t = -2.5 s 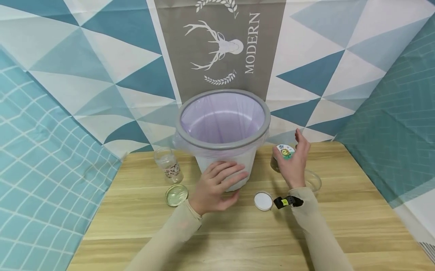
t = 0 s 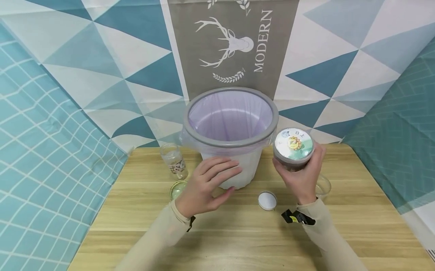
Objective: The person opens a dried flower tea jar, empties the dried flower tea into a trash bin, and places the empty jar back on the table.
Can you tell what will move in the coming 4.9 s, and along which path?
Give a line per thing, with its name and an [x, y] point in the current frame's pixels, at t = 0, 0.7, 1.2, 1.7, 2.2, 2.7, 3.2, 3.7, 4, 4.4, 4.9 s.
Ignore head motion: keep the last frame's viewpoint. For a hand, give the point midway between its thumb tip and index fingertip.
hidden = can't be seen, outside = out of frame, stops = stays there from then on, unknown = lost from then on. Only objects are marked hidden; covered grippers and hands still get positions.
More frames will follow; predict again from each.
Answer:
clear plastic tea jar: [292, 160] [264, 182] [247, 186] [241, 190] [238, 194] [238, 196] [235, 196] [238, 197] stops
jar lid with sunflower label: [294, 145] [255, 171] [236, 179] [227, 185] [223, 191] [224, 192] [224, 193] [227, 192] stops
left hand: [234, 179] [214, 182] [216, 186] [221, 190] [226, 194] [229, 193] [229, 193] [230, 189] [230, 183] [230, 190] [229, 189]
right hand: [287, 148] [255, 171] [238, 181] [231, 188] [227, 193] [226, 195] [223, 198] [225, 197] [227, 195] stops

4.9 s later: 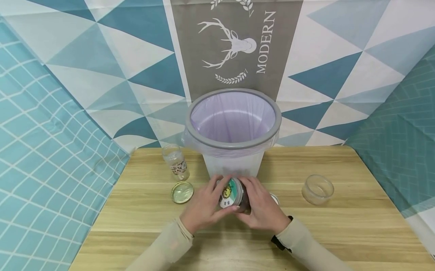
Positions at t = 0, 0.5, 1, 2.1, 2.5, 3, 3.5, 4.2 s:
left hand: [231, 191] [236, 193] [234, 190] [239, 195] [238, 190] [239, 195] [238, 189] [235, 189]

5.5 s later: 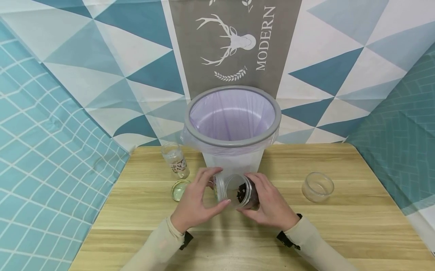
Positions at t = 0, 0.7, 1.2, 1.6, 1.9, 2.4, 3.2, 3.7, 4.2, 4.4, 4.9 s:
clear plastic tea jar: [244, 192] [245, 191] [247, 190] [250, 189] [250, 189] [251, 189] [251, 189] [251, 189] [268, 176] [280, 156] [284, 81]
jar lid with sunflower label: [220, 189] [183, 183] [158, 171] [150, 171] [151, 180] [155, 184] [157, 186] [158, 186] [158, 186] [158, 186] hidden
dark dried flower tea: [244, 193] [246, 191] [248, 190] [252, 189] [252, 190] [253, 189] [253, 189] [253, 189] [269, 176] [280, 156] [284, 83]
left hand: [222, 185] [181, 182] [154, 173] [146, 176] [148, 182] [150, 185] [150, 185] [151, 185] [146, 145] [159, 125] [185, 102]

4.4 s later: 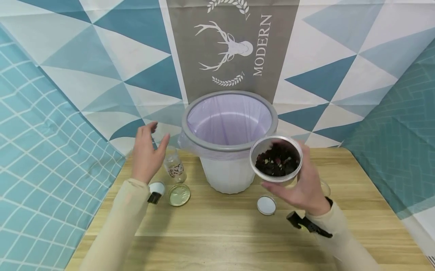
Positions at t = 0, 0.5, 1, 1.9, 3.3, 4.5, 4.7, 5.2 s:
clear plastic tea jar: [277, 160] [280, 86] [248, 92] [257, 79] [253, 85] stops
dark dried flower tea: [277, 160] [281, 89] [255, 97] [265, 84] [254, 91] stops
left hand: [156, 128] [183, 106] [184, 110] stops
right hand: [271, 160] [271, 87] [245, 92] [254, 80] [248, 82] [250, 81] [251, 81] [248, 77]

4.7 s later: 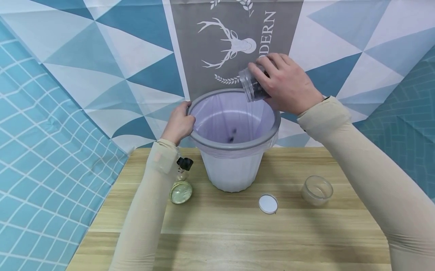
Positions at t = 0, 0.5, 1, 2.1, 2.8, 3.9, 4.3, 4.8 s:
right hand: [254, 79] [252, 75] [253, 76] [253, 73] [253, 73] [254, 71] [249, 71] [249, 71]

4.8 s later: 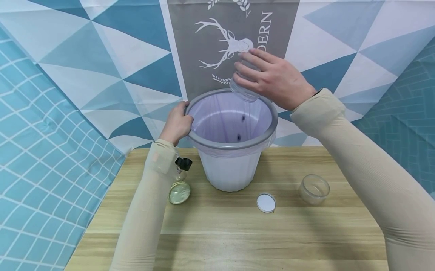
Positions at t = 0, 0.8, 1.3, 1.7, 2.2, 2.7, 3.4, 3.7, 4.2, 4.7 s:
clear plastic tea jar: [247, 79] [248, 88] [258, 87] [277, 82] [302, 92] [304, 112] [286, 134] [280, 142] [278, 150] [277, 155]
left hand: [184, 107] [184, 107] [185, 101] [224, 97] [285, 128] [291, 145] [278, 157] [274, 162] [273, 170] [272, 175]
right hand: [246, 71] [245, 79] [254, 85] [273, 80] [296, 90] [300, 106] [283, 131] [279, 139] [278, 148] [276, 154]

